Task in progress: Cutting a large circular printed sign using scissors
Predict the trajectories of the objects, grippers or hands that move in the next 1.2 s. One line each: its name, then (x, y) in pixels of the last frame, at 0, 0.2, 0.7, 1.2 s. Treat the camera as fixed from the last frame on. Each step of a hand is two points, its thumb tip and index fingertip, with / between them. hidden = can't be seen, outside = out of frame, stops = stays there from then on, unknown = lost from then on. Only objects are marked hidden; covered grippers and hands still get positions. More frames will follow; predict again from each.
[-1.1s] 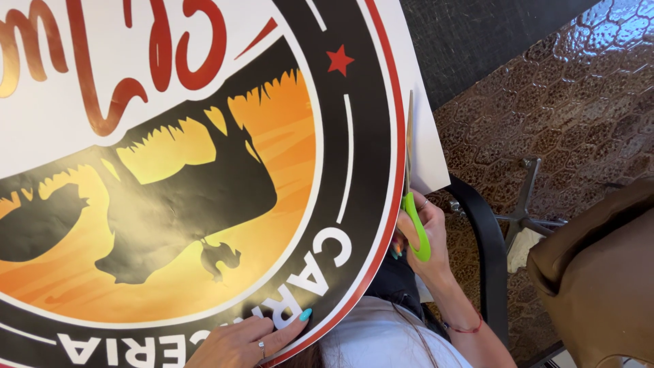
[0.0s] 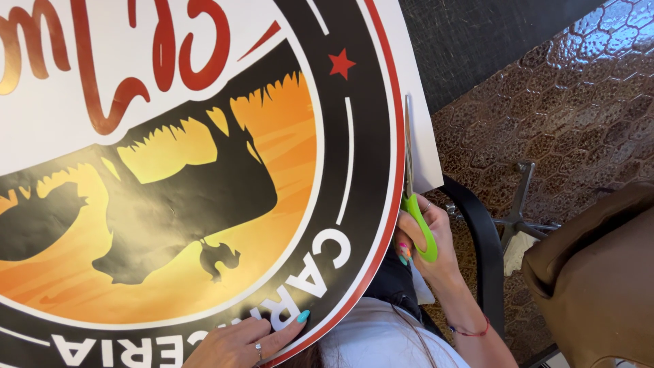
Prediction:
large circular printed sign: (184, 165) (184, 164) (183, 166) (184, 180)
left hand: (280, 363)/(295, 320) (279, 363)/(295, 321) (281, 364)/(294, 322) (267, 360)/(288, 348)
right hand: (393, 212)/(389, 212) (396, 209)/(388, 203) (396, 213)/(388, 207) (394, 204)/(387, 189)

